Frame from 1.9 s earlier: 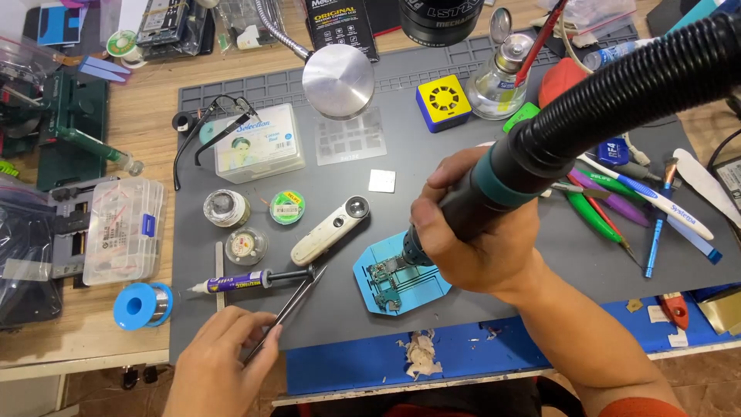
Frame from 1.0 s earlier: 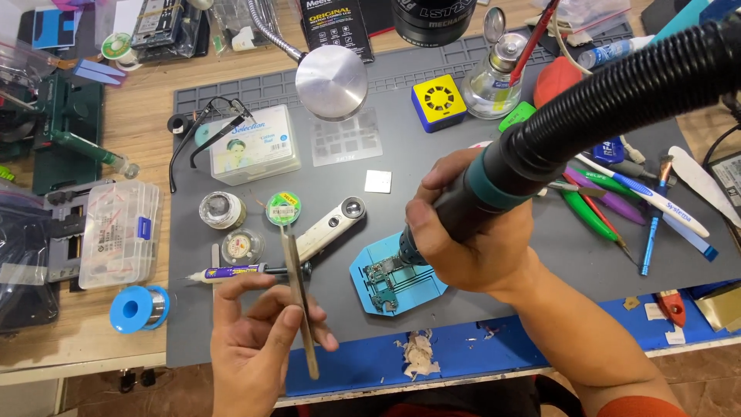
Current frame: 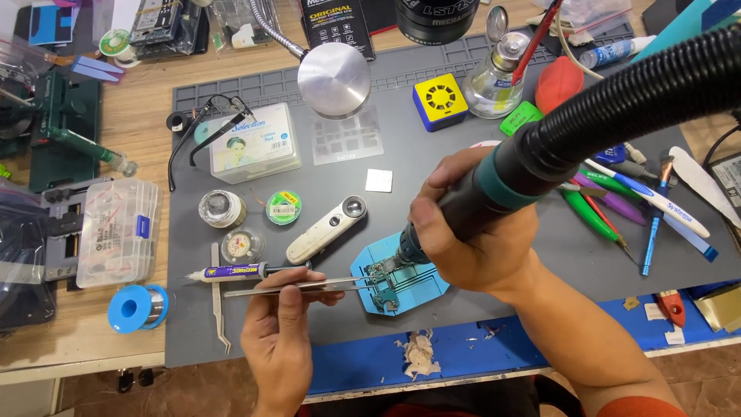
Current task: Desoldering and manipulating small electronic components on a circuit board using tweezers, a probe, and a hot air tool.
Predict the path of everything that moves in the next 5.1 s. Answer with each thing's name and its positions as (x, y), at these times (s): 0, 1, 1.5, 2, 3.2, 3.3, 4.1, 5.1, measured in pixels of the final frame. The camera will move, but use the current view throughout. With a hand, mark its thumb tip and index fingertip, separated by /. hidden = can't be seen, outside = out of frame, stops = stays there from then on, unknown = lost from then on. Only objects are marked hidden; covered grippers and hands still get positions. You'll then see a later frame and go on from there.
black hot air gun with hose: (491, 189) (488, 189) (493, 185) (478, 197) (482, 191) (478, 196) (478, 195) (491, 188)
straight metal tweezers: (296, 287) (310, 285) stops
left hand: (288, 290)/(303, 273) (318, 282)/(309, 278) (321, 283)/(307, 277) (318, 283)/(304, 279) (322, 284)/(304, 282) (322, 284)/(304, 282) (323, 284)/(303, 282) (328, 284)/(303, 283)

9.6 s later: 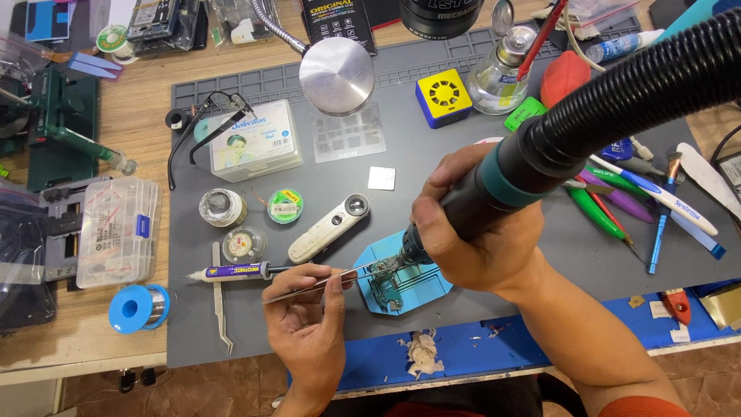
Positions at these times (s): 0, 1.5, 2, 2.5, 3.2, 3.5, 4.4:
black hot air gun with hose: (497, 186) (502, 191) outside outside hidden hidden hidden
straight metal tweezers: (318, 286) (309, 286) (286, 286) (307, 258) (304, 290) (345, 334) (503, 283)
blue holder with circuit board: (402, 273) (402, 273) (402, 273) (402, 273) (402, 273) (402, 273) (418, 272)
left hand: (334, 284)/(310, 283) (318, 284)/(295, 288) (271, 283)/(256, 283) (292, 258)/(278, 254) (299, 297)/(285, 293) (353, 348)/(343, 345) (415, 315)/(375, 252)
right hand: (420, 201)/(442, 176) (424, 207)/(445, 185) outside outside outside (538, 310)/(534, 252) (482, 274)/(473, 255)

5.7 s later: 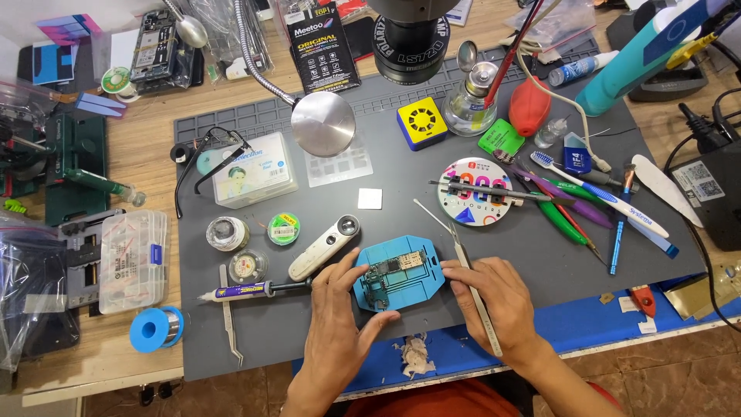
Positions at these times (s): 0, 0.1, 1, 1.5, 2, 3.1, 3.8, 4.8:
straight metal tweezers: (474, 290) (472, 290) (458, 271) (449, 269) (449, 268) (457, 273) (466, 278) (457, 276)
left hand: (394, 315)/(366, 264) (395, 313)/(365, 264) (397, 327)/(363, 272) (389, 328)/(379, 301) (386, 320)/(374, 300) (393, 318)/(369, 275) (390, 316)/(361, 275) (387, 314)/(370, 268)
right hand: (455, 284)/(446, 271) (452, 282)/(445, 270) (434, 272)/(441, 253) (432, 269)/(431, 258) (434, 268)/(428, 254) (438, 269)/(432, 257) (447, 276)/(442, 267) (439, 270)/(433, 258)

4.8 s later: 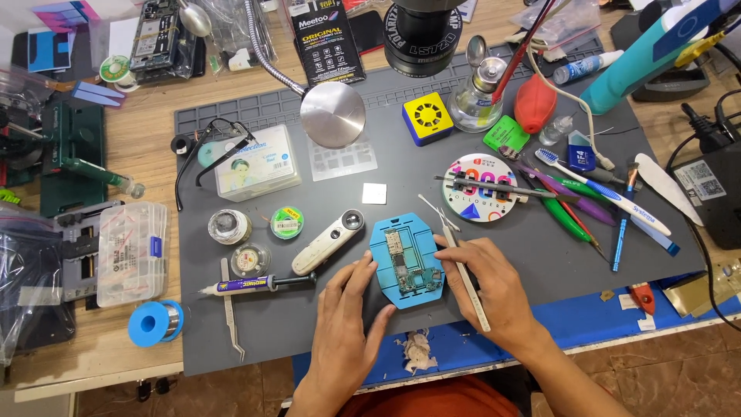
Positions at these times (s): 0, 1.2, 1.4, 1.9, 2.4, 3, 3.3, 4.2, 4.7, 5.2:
straight metal tweezers: (463, 272) (472, 253) (470, 253) (470, 253) (469, 253) (469, 253) (469, 253) (468, 252) (468, 251) (485, 248)
left hand: (391, 310)/(376, 264) (392, 317)/(371, 269) (392, 316)/(371, 270) (392, 317)/(370, 269) (392, 317)/(370, 269) (391, 318)/(369, 269) (392, 318)/(370, 269) (392, 317)/(371, 270) (392, 317)/(371, 271) (428, 321)/(372, 269)
right hand: (445, 266)/(439, 254) (452, 261)/(450, 249) (448, 263)/(446, 249) (448, 262)/(446, 248) (448, 262)/(444, 249) (448, 262)/(444, 249) (448, 262)/(444, 249) (449, 261)/(445, 249) (451, 258)/(447, 246) (471, 253)/(466, 241)

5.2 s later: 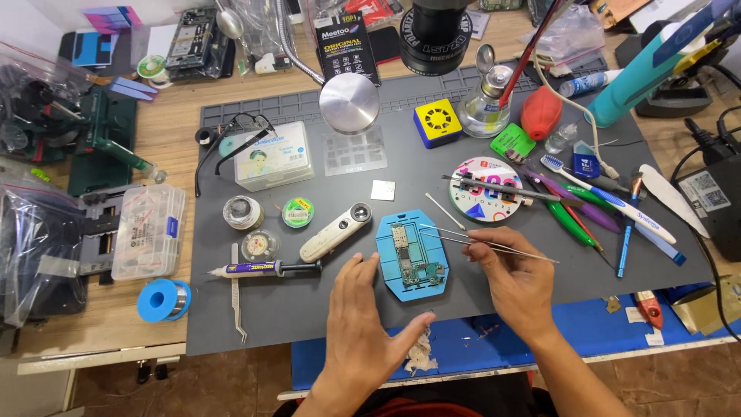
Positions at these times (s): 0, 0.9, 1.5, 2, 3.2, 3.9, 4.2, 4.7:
straight metal tweezers: (489, 243) (505, 246) (552, 245) (577, 230) (529, 240) (447, 231) (442, 232) (453, 235)
white handheld magnifier: (336, 232) (336, 232) (343, 225) (328, 209) (340, 204) stops
left hand: (429, 316)/(376, 258) (427, 303)/(385, 243) (353, 248)/(334, 215) (331, 220)/(320, 194) (337, 210)/(332, 190) (280, 272)/(275, 252) (298, 278)/(293, 258) (386, 290)/(376, 278)
right hand: (474, 247)/(470, 237) (489, 246)/(479, 232) (539, 242)/(526, 224) (564, 224)/(553, 207) (512, 241)/(499, 222) (440, 313)/(427, 247) (430, 304)/(421, 240) (429, 264)/(427, 234)

